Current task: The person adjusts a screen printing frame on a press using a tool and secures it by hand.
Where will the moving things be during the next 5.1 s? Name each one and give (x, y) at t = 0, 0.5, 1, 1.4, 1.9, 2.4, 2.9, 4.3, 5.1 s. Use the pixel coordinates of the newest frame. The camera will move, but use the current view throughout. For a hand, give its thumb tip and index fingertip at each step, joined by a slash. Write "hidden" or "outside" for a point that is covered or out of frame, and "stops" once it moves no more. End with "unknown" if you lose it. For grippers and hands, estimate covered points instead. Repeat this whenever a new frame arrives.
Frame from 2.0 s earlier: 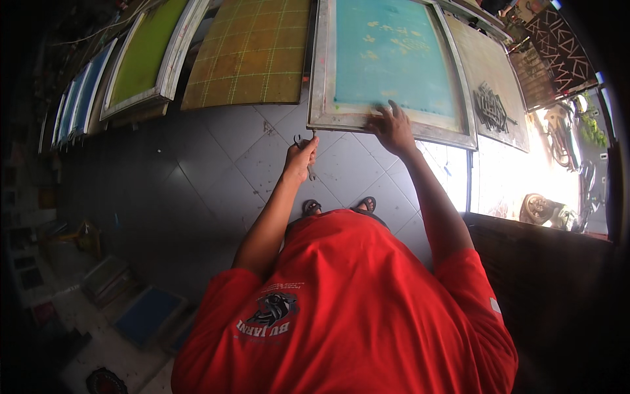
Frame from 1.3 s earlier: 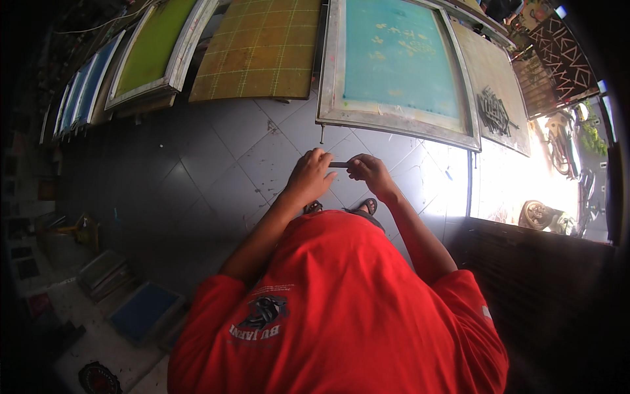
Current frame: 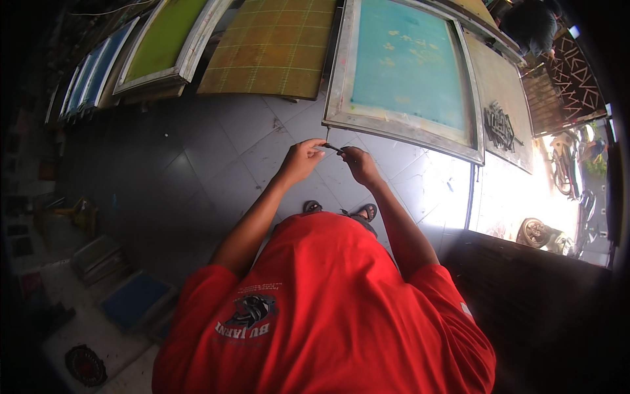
left hand: (322, 153)/(323, 143) (321, 152)/(322, 143) (322, 148)/(322, 143) (323, 146)/(322, 142) stops
right hand: (344, 156)/(343, 153) (345, 155)/(344, 153) (342, 156)/(342, 154) (342, 156)/(343, 156) (344, 157)/(343, 154) (347, 156)/(345, 153) (346, 156)/(344, 152) (331, 139)/(326, 140) (347, 157)/(346, 156)

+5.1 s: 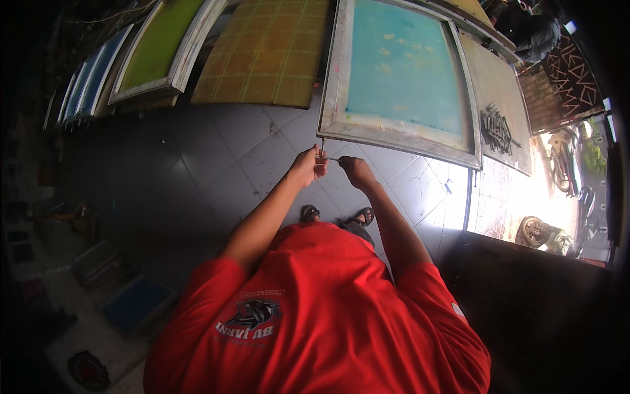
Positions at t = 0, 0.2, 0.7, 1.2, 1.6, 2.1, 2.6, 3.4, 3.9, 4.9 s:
small metal wrench: (334, 160) (341, 158) hidden hidden hidden (333, 158) (323, 155) (305, 150) hidden hidden
left hand: (320, 149)/(324, 155) (325, 152)/(327, 155) (313, 150)/(321, 144) (323, 150)/(329, 150) (331, 155)/(336, 155) (318, 144)/(333, 154) (306, 135)/(328, 144) (300, 140)/(309, 147) (329, 149)/(333, 152) (255, 182)/(263, 184)
right hand: (342, 164)/(342, 163) (356, 162)/(356, 160) (284, 157)/(287, 149) (332, 146)/(329, 146) (349, 155)/(349, 160) (353, 156)/(352, 152) (286, 158)/(295, 135) (331, 155)/(323, 156) (325, 154)/(326, 157) (312, 152)/(310, 161)

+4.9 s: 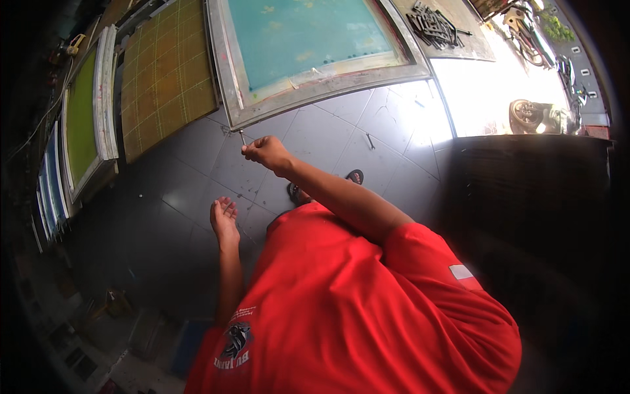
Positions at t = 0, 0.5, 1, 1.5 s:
left hand: (213, 200)/(223, 197) (237, 118)/(234, 116) (238, 188)/(241, 191) (363, 171)/(359, 170)
right hand: (243, 148)/(247, 156) (246, 147)/(245, 155) (378, 177)/(374, 182) (411, 216)/(412, 217)

